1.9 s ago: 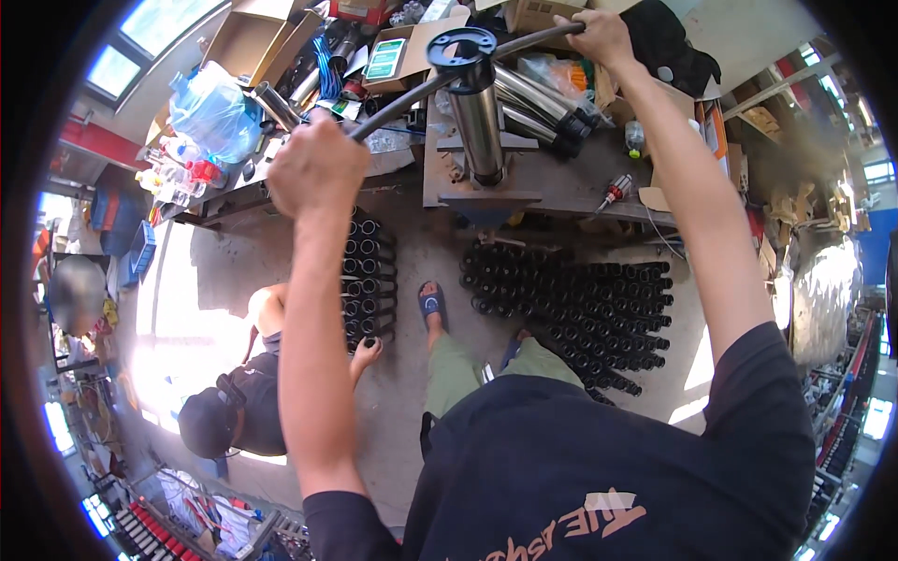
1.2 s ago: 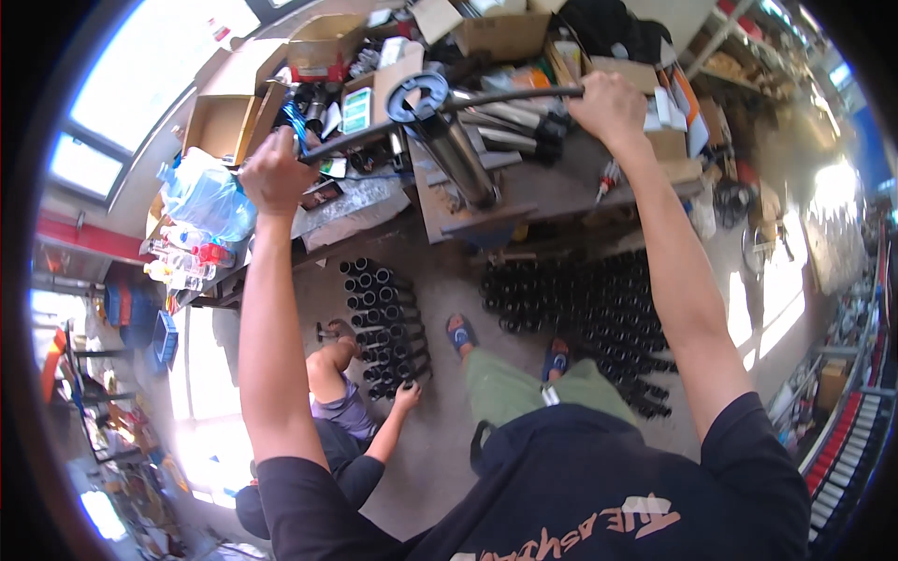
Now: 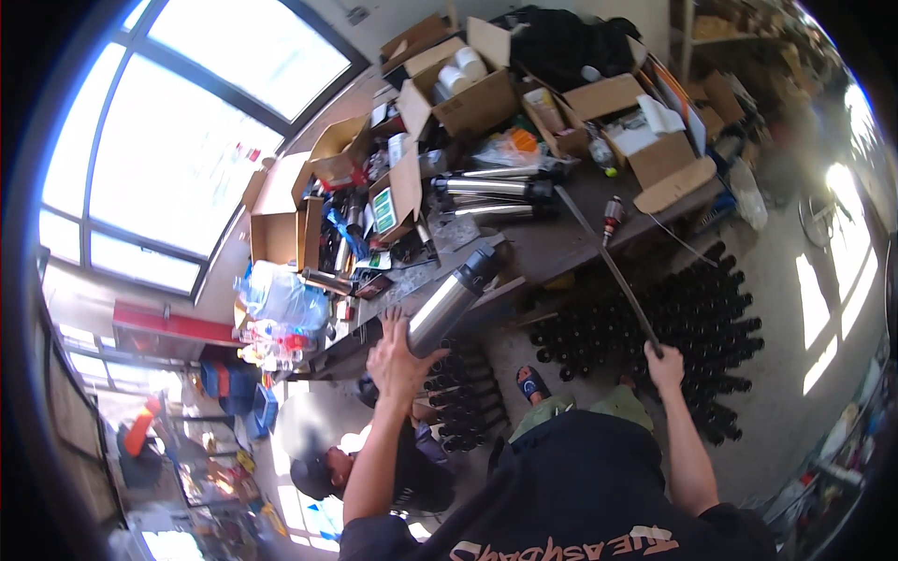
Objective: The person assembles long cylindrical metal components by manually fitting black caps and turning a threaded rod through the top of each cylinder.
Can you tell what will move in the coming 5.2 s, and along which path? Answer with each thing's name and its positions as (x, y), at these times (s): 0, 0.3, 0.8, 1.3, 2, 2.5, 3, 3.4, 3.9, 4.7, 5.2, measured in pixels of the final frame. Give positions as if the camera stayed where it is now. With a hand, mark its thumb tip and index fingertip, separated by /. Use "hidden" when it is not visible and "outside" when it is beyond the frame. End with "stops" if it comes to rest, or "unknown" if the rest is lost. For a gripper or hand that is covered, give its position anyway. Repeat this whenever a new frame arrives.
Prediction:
long dark metal rod: (612, 266) (565, 264) (551, 289) (551, 289) (551, 289) (551, 289) (573, 272) (586, 282) (536, 223) (596, 250) (578, 275)
steel cylinder with black end caps: (439, 314) (450, 344) (422, 349) (429, 349) (445, 346) (458, 337) (466, 339) (461, 326) (441, 244) (435, 312) (424, 332)
left hand: (443, 350)/(409, 323) (431, 348)/(480, 353) (407, 340)/(467, 331) (421, 343)/(481, 335) (420, 319)/(481, 310) (436, 309)/(488, 303) (448, 321)/(495, 317) (449, 311)/(480, 301) (435, 227)/(449, 222) (436, 319)/(470, 288) (421, 327)/(468, 312)
right hand: (649, 339)/(655, 351) (607, 315)/(611, 326) (622, 336)/(624, 338) (657, 382)/(661, 389) (658, 391)/(664, 391) (634, 349)/(641, 349) (594, 291)/(595, 301) (647, 338)/(658, 353) (668, 230)/(680, 230) (663, 311)/(673, 325) (614, 332)/(618, 341)

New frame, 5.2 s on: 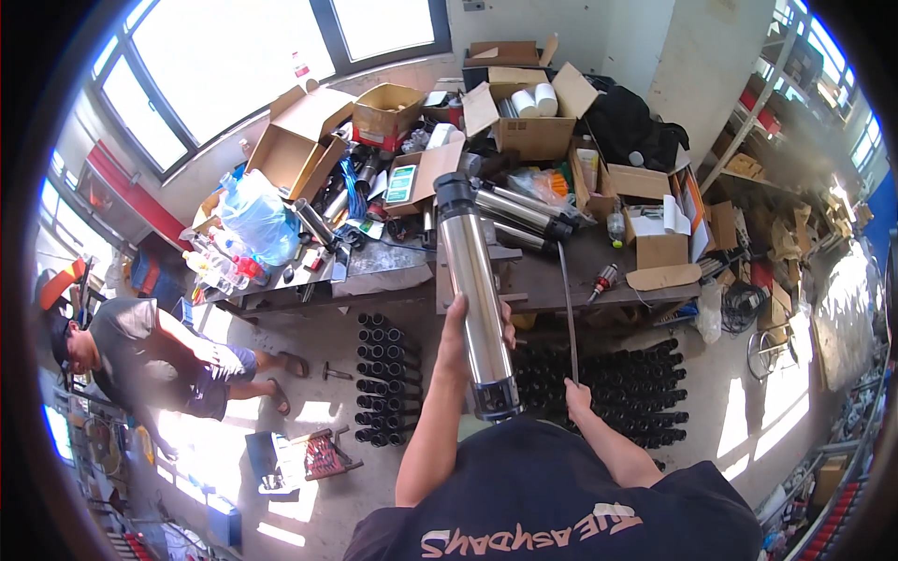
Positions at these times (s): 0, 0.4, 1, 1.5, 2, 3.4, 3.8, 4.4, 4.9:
long dark metal rod: (570, 314) (588, 314) (584, 296) (583, 296) (583, 296) (583, 296) (583, 296) (583, 296) (593, 296)
steel cylinder with black end caps: (476, 292) (488, 288) (477, 279) (483, 289) (482, 280) (691, 450) (635, 529) (584, 506) hidden
left hand: (458, 290)/(504, 296) (463, 279)/(504, 292) (453, 277)/(496, 280) (450, 279)/(503, 286) (448, 274)/(506, 284) (665, 441)/(710, 429) (591, 522)/(608, 512) (427, 420)/(423, 422) (413, 440)/(395, 439)
right hand: (569, 379)/(569, 389) (570, 377)/(567, 387) (567, 344)/(566, 348) (595, 432)/(596, 438) (568, 408)/(569, 411) (744, 493)/(751, 476) (638, 523)/(650, 531) (593, 529)/(603, 530) (615, 356)/(616, 356)

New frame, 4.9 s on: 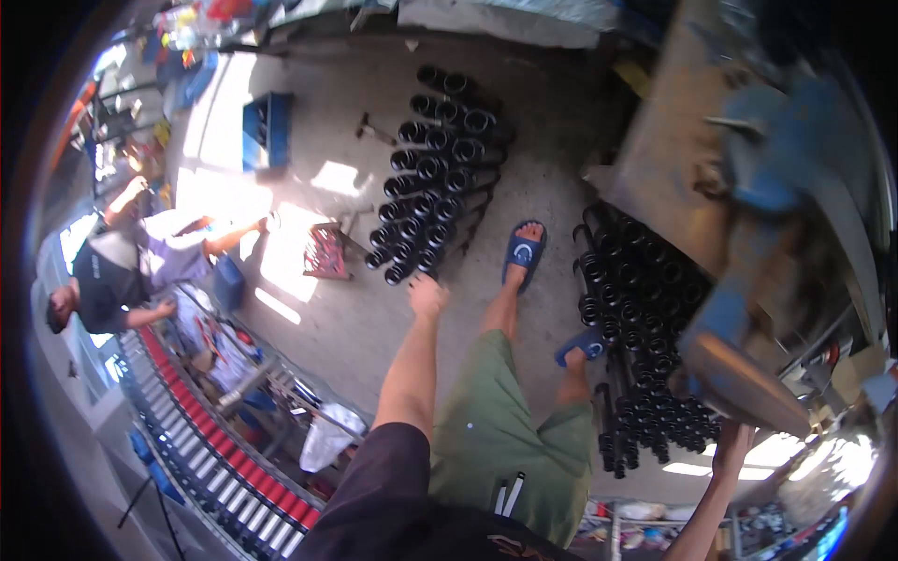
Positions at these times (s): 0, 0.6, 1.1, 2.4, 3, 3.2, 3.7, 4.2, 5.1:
long dark metal rod: (808, 358) (811, 364) (761, 447) hidden hidden hidden hidden hidden hidden
steel cylinder with black end caps: (425, 278) (463, 333) hidden hidden hidden hidden hidden hidden hidden
left hand: (444, 289)/(421, 277) (433, 395)/(432, 391) unknown
right hand: (747, 414)/(746, 400) (746, 383)/(736, 385) (688, 464)/(673, 469) unknown

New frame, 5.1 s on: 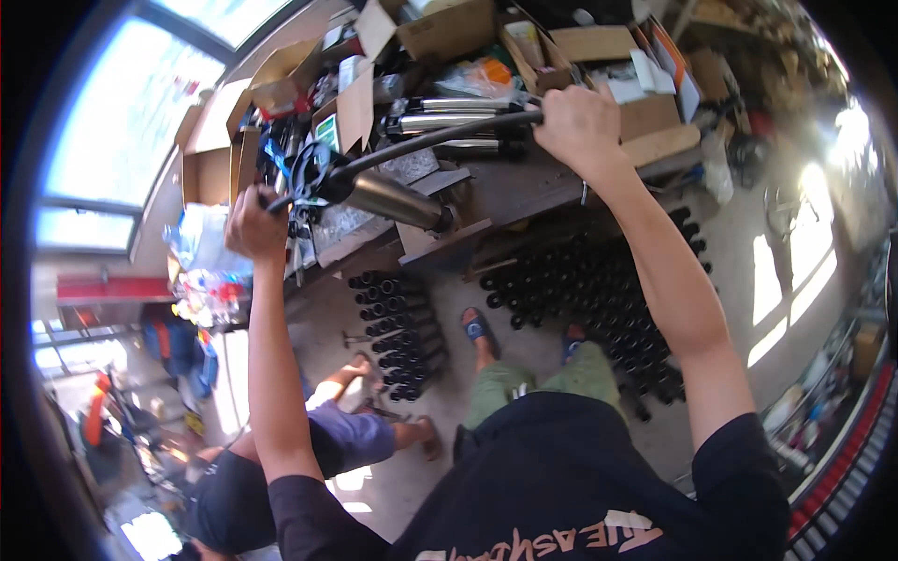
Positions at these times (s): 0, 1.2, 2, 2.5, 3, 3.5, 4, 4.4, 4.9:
long dark metal rod: (400, 149) (382, 187) (681, 234) (535, 247) (506, 248) (522, 250) stops
steel cylinder with black end caps: (379, 194) (379, 194) (368, 236) (385, 329) (335, 336) (376, 327) (387, 317) (385, 307) (393, 301)
left hand: (269, 189)/(266, 201) (287, 177)/(265, 174) (365, 280)/(345, 223) (358, 304)/(427, 300) (310, 327)/(379, 312) (334, 308)/(395, 291) (354, 296)/(401, 277) (339, 304)/(392, 281) (366, 286)/(415, 270)
right hand: (543, 124)/(553, 120) (544, 161)/(562, 172) (662, 243)/(667, 252) (578, 265)/(582, 275) (559, 248)/(556, 252) (590, 307)/(593, 310) (581, 309)/(584, 310) (581, 311)/(583, 312) (598, 326)/(602, 326)

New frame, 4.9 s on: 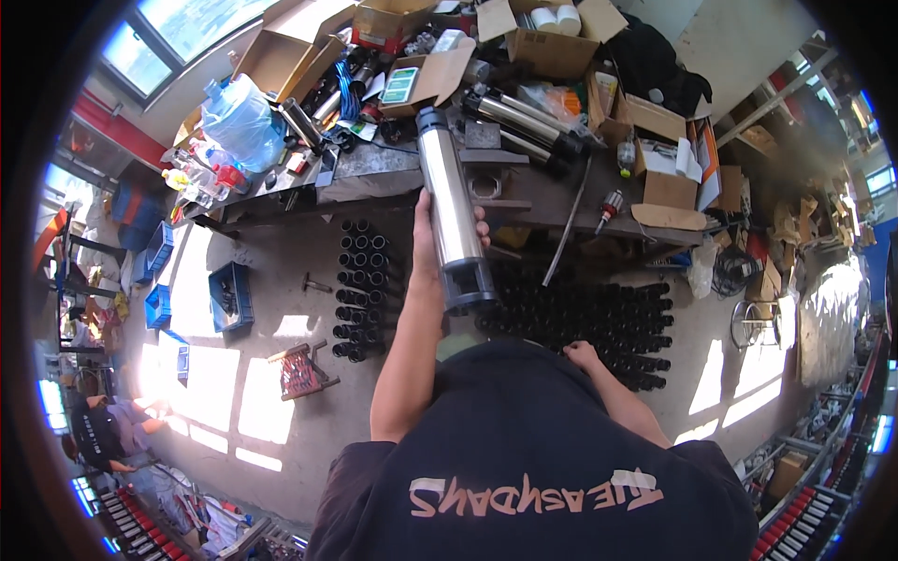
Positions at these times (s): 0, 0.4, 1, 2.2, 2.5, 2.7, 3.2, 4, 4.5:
long dark metal rod: (570, 222) (570, 222) (570, 222) (586, 172) (582, 116) (538, 124) (600, 241) (591, 217) (584, 223)
steel cylinder with black end caps: (452, 208) (456, 197) (458, 199) (478, 129) (488, 128) (472, 135) (494, 137) (479, 179) (462, 169)
left hand: (426, 189)/(475, 197) (424, 183)/(477, 173) (437, 177)/(489, 188) (466, 117)/(491, 130) (466, 117)/(488, 125) (471, 123)/(488, 127) (476, 145)/(521, 132) (455, 175)/(502, 182) (431, 168)/(487, 173)
right hand: (565, 347)/(567, 350) (566, 336)/(565, 339) (553, 271)/(558, 269) (643, 258)/(653, 271) (664, 192)/(674, 195) (645, 190)/(660, 200) (606, 325)/(610, 344) (561, 274)/(563, 280) (575, 351)/(583, 352)

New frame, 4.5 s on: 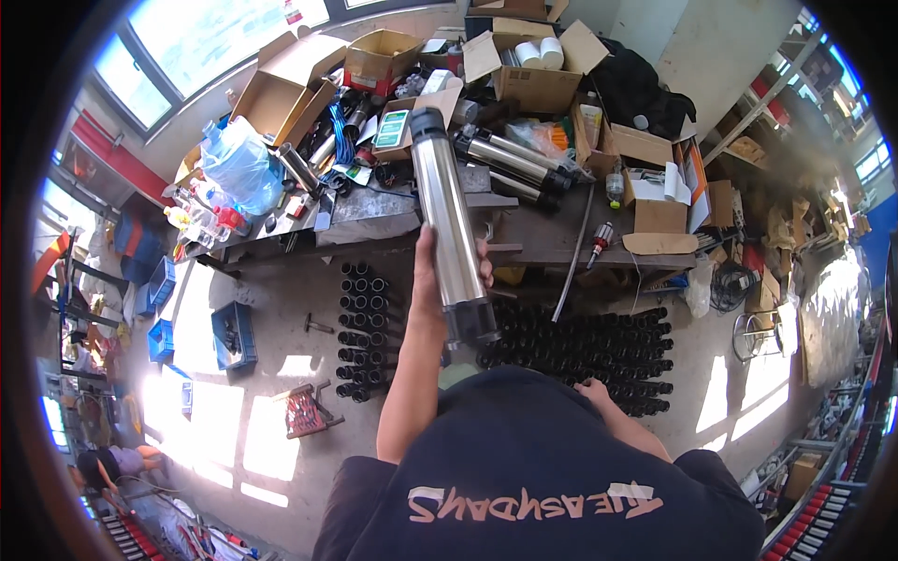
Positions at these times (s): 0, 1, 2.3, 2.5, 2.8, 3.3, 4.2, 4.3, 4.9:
long dark metal rod: (577, 252) (577, 252) (577, 252) (577, 252) (577, 252) (577, 252) (581, 280) (590, 262) (591, 308)
steel cylinder with black end caps: (450, 224) (462, 211) (617, 518) (600, 502) (593, 487) hidden hidden hidden hidden
steel cylinder with black end caps: hidden hidden hidden hidden hidden hidden (398, 390) (400, 388) (446, 175)
left hand: (422, 224)/(475, 225) (441, 212)/(494, 220) (545, 437)/(550, 429) (510, 376)/(505, 373) (444, 354)/(437, 351) (426, 395)/(418, 392) (389, 399)/(387, 410) (379, 420)/(384, 428) (453, 154)/(439, 150)
right hand: (575, 384)/(584, 384) (568, 372)/(571, 376) (616, 515)/(621, 524) (598, 503)/(602, 512) (592, 496)/(595, 504) (599, 401)/(604, 403) (581, 298)/(583, 300) (586, 310)/(586, 314) (596, 382)/(599, 402)

